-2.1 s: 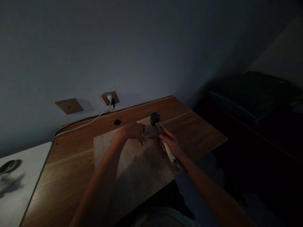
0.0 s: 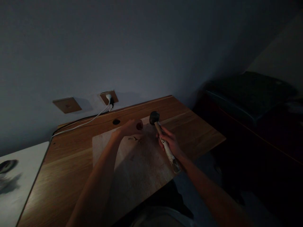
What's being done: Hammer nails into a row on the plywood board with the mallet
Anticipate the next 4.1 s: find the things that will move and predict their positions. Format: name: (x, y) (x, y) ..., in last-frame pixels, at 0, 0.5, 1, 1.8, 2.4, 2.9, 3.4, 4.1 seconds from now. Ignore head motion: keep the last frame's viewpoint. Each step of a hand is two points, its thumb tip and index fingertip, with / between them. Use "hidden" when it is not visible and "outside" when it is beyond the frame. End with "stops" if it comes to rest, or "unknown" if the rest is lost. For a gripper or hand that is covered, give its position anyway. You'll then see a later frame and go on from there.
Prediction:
rubber mallet with pale handle: (162, 137) (159, 140) (158, 141) (154, 141) stops
left hand: (140, 132)/(142, 130) (137, 128)/(142, 125) stops
right hand: (160, 135)/(156, 126) (156, 140)/(153, 128) (155, 141)/(151, 129) (150, 141)/(147, 129) (150, 141)/(147, 129) (150, 141)/(147, 129) (150, 141)/(147, 129) (152, 139)/(149, 127)

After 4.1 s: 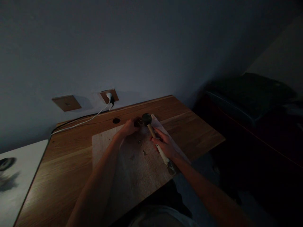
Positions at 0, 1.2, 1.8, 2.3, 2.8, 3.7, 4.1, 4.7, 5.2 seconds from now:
rubber mallet with pale handle: (156, 139) (156, 139) (156, 139) (156, 139) (155, 139) (149, 142) (148, 143) (152, 140) (152, 141)
small metal nail: hidden hidden hidden hidden hidden hidden hidden (138, 139) (131, 131)
left hand: (138, 128)/(142, 122) (131, 129)/(134, 128) (131, 129)/(135, 127) (132, 128)/(136, 127) (134, 130)/(138, 128) (135, 130)/(137, 125) (134, 130)/(136, 126) (134, 142)/(137, 141) (130, 135)/(132, 132)
right hand: (152, 139)/(149, 127) (153, 138)/(151, 127) (153, 138)/(151, 126) (152, 138)/(150, 126) (151, 139)/(149, 126) (145, 143)/(142, 130) (144, 143)/(141, 130) (148, 139)/(147, 126) (147, 140)/(146, 127)

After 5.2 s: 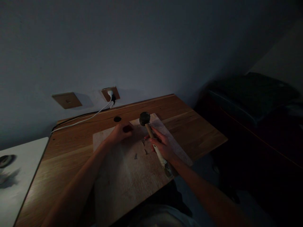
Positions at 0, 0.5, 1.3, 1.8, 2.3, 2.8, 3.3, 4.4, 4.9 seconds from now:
rubber mallet with pale handle: (153, 140) (148, 138) (145, 143) (153, 137) (153, 137) (153, 137) (150, 139) (139, 145) (143, 140)
small metal nail: hidden hidden hidden hidden (144, 138) (133, 131) (124, 129) (124, 130) hidden
left hand: (132, 133)/(134, 131) (128, 131)/(131, 128) (128, 131)/(130, 123) (135, 133)/(136, 131) (140, 141)/(145, 142) (129, 136)/(133, 134) (125, 132)/(125, 130) (122, 133)/(124, 125) (127, 135)/(128, 129)
right hand: (149, 139)/(148, 125) (145, 138)/(143, 125) (140, 143)/(137, 131) (149, 135)/(149, 124) (150, 135)/(151, 122) (149, 135)/(150, 123) (147, 137)/(147, 125) (134, 146)/(131, 133) (140, 140)/(140, 126)

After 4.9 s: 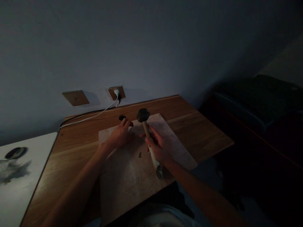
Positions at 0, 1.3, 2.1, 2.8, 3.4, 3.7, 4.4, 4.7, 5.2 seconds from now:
rubber mallet with pale handle: (149, 139) (144, 144) (142, 144) (140, 146) (139, 145) (145, 140) (153, 135) stops
left hand: (132, 134)/(133, 128) (121, 133)/(125, 130) (124, 132)/(126, 129) (122, 133)/(124, 129) (124, 132)/(124, 127) (125, 132)/(124, 125) (143, 151)/(145, 154) (142, 152)/(144, 154) (144, 154)/(147, 151)
right hand: (145, 139)/(146, 125) (140, 144)/(138, 131) (138, 145)/(136, 131) (135, 146)/(132, 133) (134, 147)/(132, 133) (141, 140)/(140, 126) (150, 132)/(149, 119) stops

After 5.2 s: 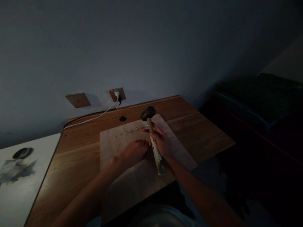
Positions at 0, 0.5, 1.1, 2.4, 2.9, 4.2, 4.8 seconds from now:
rubber mallet with pale handle: (152, 136) (146, 141) (143, 142) (137, 146) (142, 142) (143, 143) (129, 149)
small metal nail: (148, 146) (118, 132) (118, 131) (119, 131) stops
left hand: (144, 153)/(147, 151) (116, 135)/(119, 132) (116, 134)/(119, 132) (118, 136)/(120, 127) (119, 136)/(121, 129) (114, 137)/(117, 135) (114, 139)/(114, 131)
right hand: (150, 132)/(148, 121) (142, 139)/(139, 128) (135, 140)/(133, 127) (130, 146)/(128, 133) (135, 141)/(134, 128) (136, 140)/(135, 127) (120, 149)/(119, 136)

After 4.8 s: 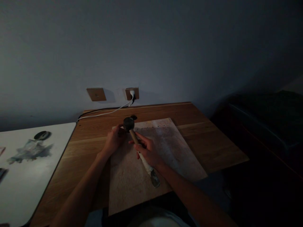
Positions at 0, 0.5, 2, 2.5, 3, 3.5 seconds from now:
rubber mallet with pale handle: (138, 147) (159, 159) (205, 140) stops
plywood board: (151, 160) (151, 160) (168, 153) (195, 142) (198, 141) (182, 148)
small metal nail: (125, 130) (127, 131) (145, 129) hidden hidden hidden
left hand: (124, 135)/(125, 127) (125, 135)/(126, 126) (137, 176)/(141, 167) (174, 165)/(180, 159) (181, 168)/(183, 158) (153, 167)/(157, 161)
right hand: (133, 145)/(131, 133) (154, 149)/(151, 141) (203, 160)/(199, 153) (227, 150)/(224, 145) (232, 147)/(237, 141) (225, 158)/(223, 150)

